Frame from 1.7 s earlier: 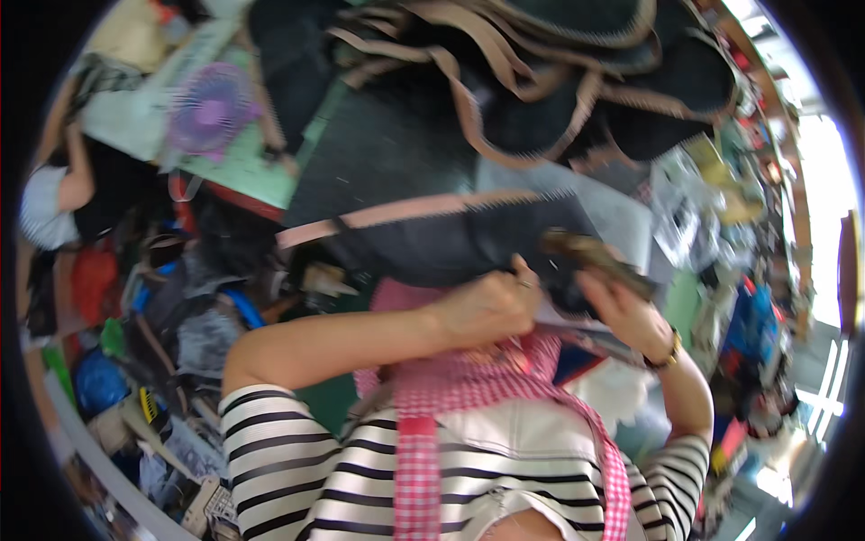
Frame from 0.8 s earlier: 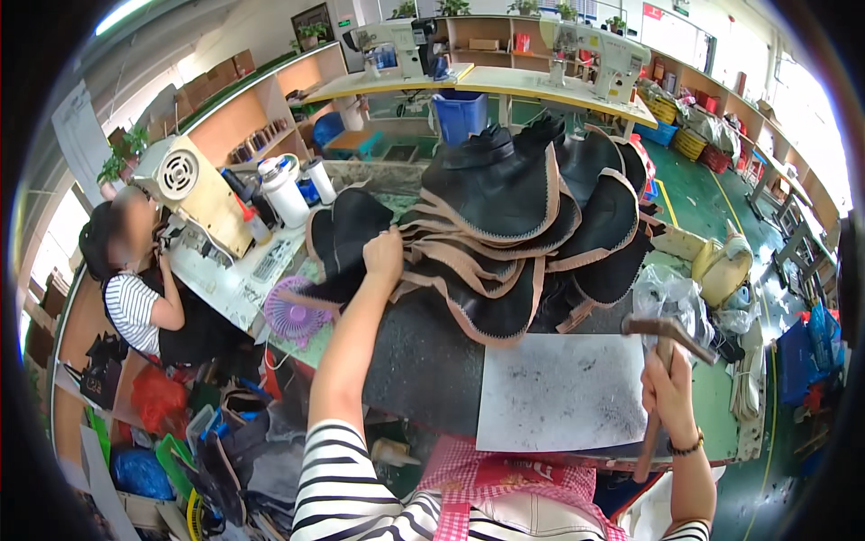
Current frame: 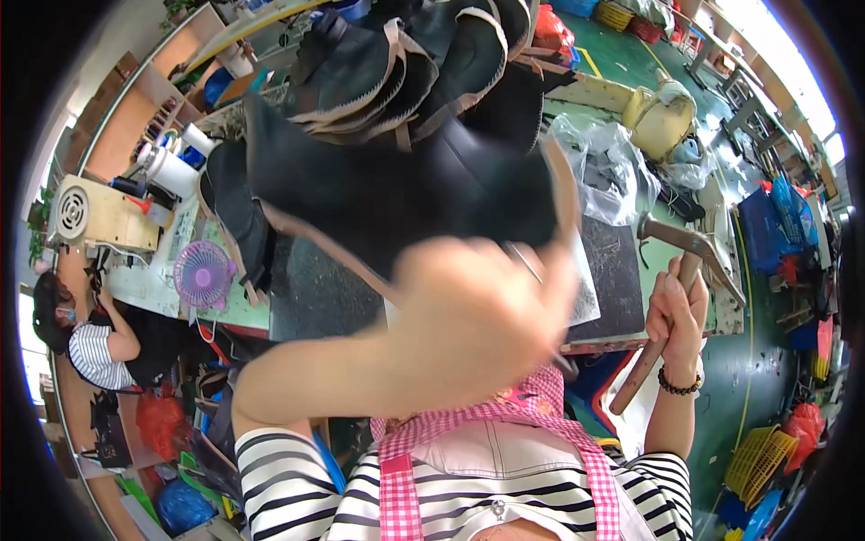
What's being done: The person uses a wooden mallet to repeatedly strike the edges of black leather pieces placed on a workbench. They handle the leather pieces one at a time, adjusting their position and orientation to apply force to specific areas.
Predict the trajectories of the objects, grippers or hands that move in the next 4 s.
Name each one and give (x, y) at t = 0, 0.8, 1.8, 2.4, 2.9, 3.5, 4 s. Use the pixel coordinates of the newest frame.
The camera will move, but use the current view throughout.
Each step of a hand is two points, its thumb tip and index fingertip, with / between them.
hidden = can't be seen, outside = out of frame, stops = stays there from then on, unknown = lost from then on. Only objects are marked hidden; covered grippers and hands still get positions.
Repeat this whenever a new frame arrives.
wooden-handled hammer: (689, 257) (519, 201) (502, 312) (505, 269) (496, 298) (481, 294) (505, 293)
thin metal punch: (527, 264) (415, 272) (405, 292) (408, 297) (405, 291) (414, 288) (422, 287)
black leather piece with tan trim: (419, 196) (466, 308) (448, 334) (448, 333) (445, 331) (452, 332) (452, 331)
left hand: (528, 297)/(532, 286) (438, 276)/(432, 259) (429, 297)/(423, 294) (430, 304)/(423, 300) (430, 294)/(423, 295) (436, 300)/(428, 298) (447, 294)/(440, 293)
right hand: (667, 276)/(669, 278) (501, 255)/(514, 222) (495, 334)/(487, 312) (518, 303)/(504, 277) (497, 322)/(485, 305) (495, 307)/(485, 281) (508, 319)/(495, 297)

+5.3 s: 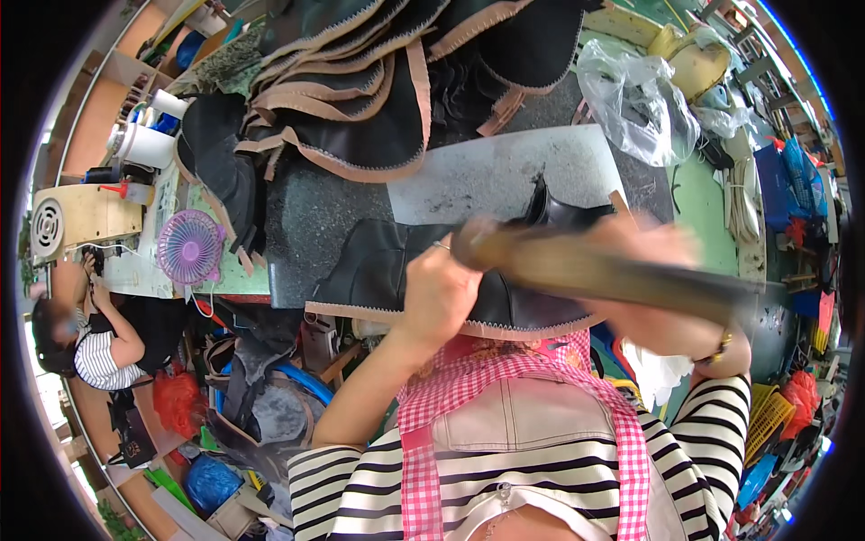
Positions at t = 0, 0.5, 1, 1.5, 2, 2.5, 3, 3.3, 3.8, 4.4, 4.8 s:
wooden-handled hammer: (595, 270) outside outside (685, 218) (651, 186) (562, 238) (569, 211) (572, 189) (664, 141) (572, 209) (576, 203)
thin metal punch: hidden (450, 279) (256, 182) (473, 256) (520, 148) (453, 203) (452, 212) (454, 209) (460, 210) (471, 201) (477, 202)
black leather piece with tan trim: (311, 19) (311, 19) outside (476, 167) (538, 204) (510, 240) (498, 243) (496, 246) (509, 246) stops
black leather piece with tan trim: (480, 284) (484, 260) (285, 180) (263, 202) stops
left hand: (484, 249)/(479, 248) (439, 278)/(428, 279) (267, 182)/(259, 189) (481, 235)/(468, 233) (508, 167)/(502, 151) (480, 209)/(469, 211) (479, 215)/(471, 217) (479, 217)/(471, 217) (480, 216)/(473, 215) (499, 207)/(489, 209) (503, 206)/(493, 208)
right hand: (581, 270)/(557, 238) (541, 22)/(581, 5) outside (644, 258)/(661, 262) (631, 231)/(637, 196) (566, 264)/(567, 247) (580, 244)/(566, 216) (575, 236)/(566, 213) (625, 203)/(616, 165) (579, 242)/(593, 227) (588, 236)/(593, 218)

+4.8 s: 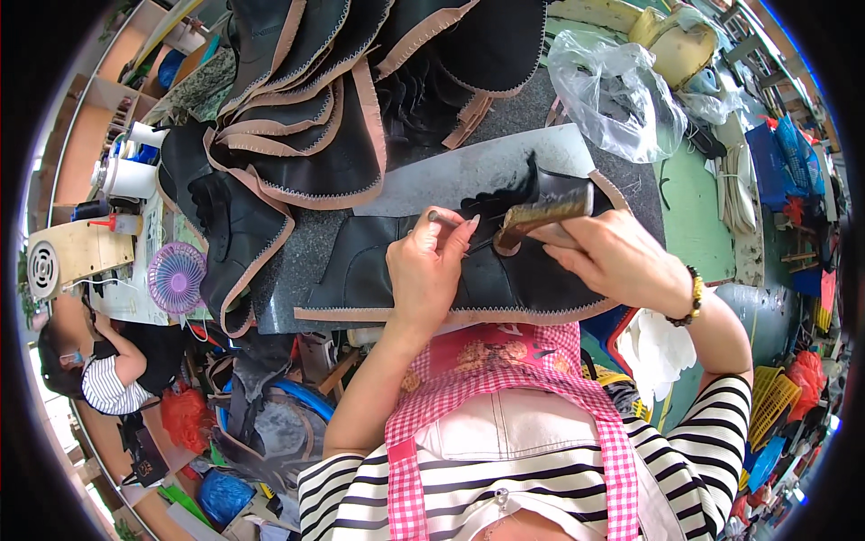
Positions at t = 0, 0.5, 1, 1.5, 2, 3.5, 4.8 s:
wooden-handled hammer: (545, 216) (560, 211) (595, 145) outside outside (646, 147) (571, 224)
thin metal punch: (443, 220) (438, 219) (438, 216) (168, 277) hidden (455, 214) (465, 199)
black leather piece with tan trim: (480, 268) (486, 266) (486, 257) (252, 205) (215, 232) stops
black leather piece with tan trim: (264, 41) (264, 41) (264, 41) (241, 35) (217, 59) (496, 250) (500, 256)
left hand: (471, 223)/(460, 225) (465, 222)/(456, 226) (472, 226)/(463, 228) (198, 258)/(191, 266) (183, 192)/(178, 204) (477, 217)/(471, 212) (491, 209)/(483, 211)
right hand: (559, 251)/(565, 230) (565, 243)/(577, 229) (588, 198)/(599, 186) (330, 28)/outside outside (600, 221)/(587, 194) (573, 260)/(573, 240)

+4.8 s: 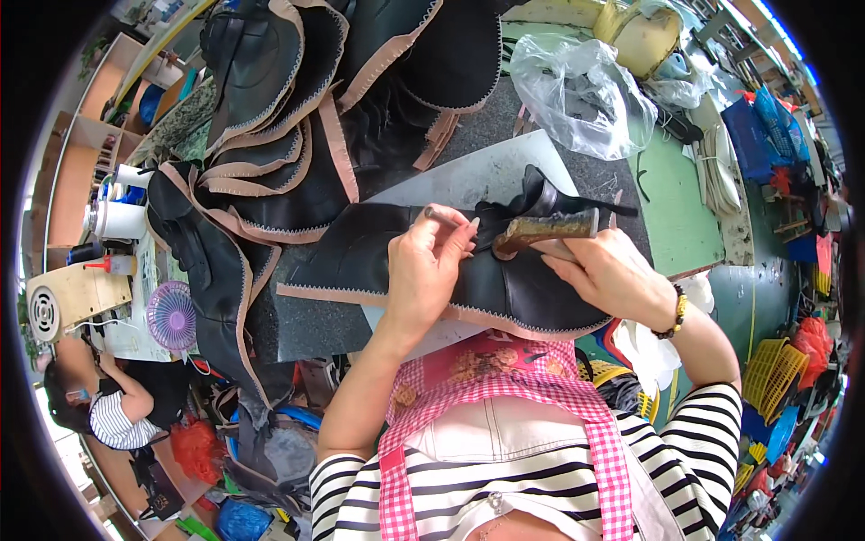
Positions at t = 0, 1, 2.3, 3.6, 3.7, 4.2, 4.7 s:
wooden-handled hammer: (547, 231) (551, 238) (581, 174) (260, 70) (230, 49) (612, 352) (521, 269)
thin metal punch: (441, 218) (442, 223) (449, 222) (196, 254) (190, 257) (414, 284) (379, 269)
black leather piece with tan trim: (480, 270) (480, 274) (496, 273) (243, 238) (237, 225) (208, 281) (208, 281)
black leather piece with tan trim: (254, 68) (254, 68) (254, 68) (214, 87) (196, 90) (427, 256) (458, 310)
left hand: (467, 225)/(460, 228) (470, 227)/(461, 228) (477, 231)/(467, 233) (205, 246)/(207, 253) (199, 244)/(201, 254) (423, 277)/(406, 269) (416, 268)/(411, 268)
right hand: (552, 267)/(550, 246) (556, 269)/(534, 242) (581, 230)/(585, 205) (312, 46)/(295, 38) (289, 15)/(274, 6) (626, 341)/(627, 325) (529, 305)/(510, 271)

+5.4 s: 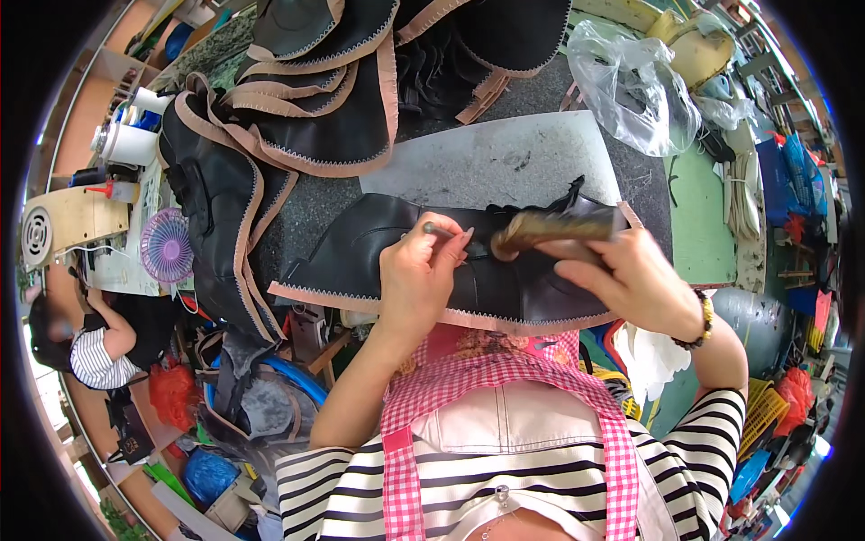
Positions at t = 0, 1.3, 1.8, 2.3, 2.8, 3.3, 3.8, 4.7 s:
wooden-handled hammer: (554, 230) (572, 237) (573, 240) (579, 237) (599, 208) outside (270, 6) (621, 240)
thin metal punch: (438, 231) (461, 219) (464, 221) (456, 217) (469, 226) (206, 320) (179, 157) (400, 266)
black leather piece with tan trim: (480, 270) (493, 272) (497, 273) (497, 269) (506, 275) (383, 217) (208, 151) (197, 210)
black leather piece with tan trim: (295, 24) (295, 24) (295, 24) (295, 24) (295, 24) (295, 24) outside (500, 245)
left hand: (464, 235)/(456, 236) (487, 226)/(479, 227) (490, 228)/(483, 228) (485, 227)/(477, 226) (493, 230)/(481, 228) (285, 304)/(264, 303) (190, 153)/(187, 162) (444, 272)/(435, 269)
right hand: (567, 271)/(558, 244) (574, 271)/(569, 246) (576, 273)/(566, 245) (583, 271)/(570, 240) (603, 253)/(602, 228) (523, 40)/outside outside (617, 277)/(607, 241)

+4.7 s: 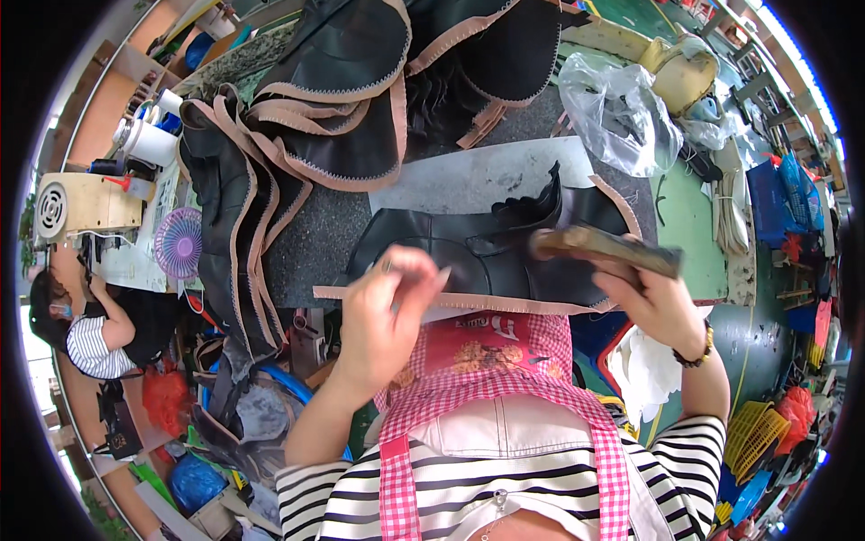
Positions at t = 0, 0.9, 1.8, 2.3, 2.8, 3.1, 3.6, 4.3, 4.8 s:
wooden-handled hammer: (605, 250) (555, 227) (563, 210) (560, 238) (639, 180) (578, 222) (593, 212) outside outside
thin metal punch: (403, 270) hidden (476, 232) (472, 219) (487, 227) (468, 217) (489, 230) (161, 192) (223, 206)
black leather piece with tan trim: (493, 254) (493, 264) (498, 266) (506, 267) (518, 263) (511, 262) (517, 263) (210, 180) (194, 179)
black leather piece with tan trim: (345, 51) (345, 51) (345, 51) (345, 51) (345, 51) (345, 51) (345, 51) (320, 35) (335, 35)
left hand: (442, 277)/(434, 275) (475, 241)/(473, 231) (482, 232)/(472, 229) (494, 226)/(485, 227) (500, 231)/(492, 228) (492, 226)/(486, 228) (497, 230)/(493, 230) (181, 189)/(178, 194) (284, 84)/(280, 88)
right hand: (602, 284)/(593, 252) (565, 254)/(563, 237) (573, 243)/(557, 213) (570, 271)/(554, 248) (602, 234)/(582, 205) (578, 259)/(591, 248) (598, 250)/(595, 229) (400, 29)/outside (390, 11)/outside

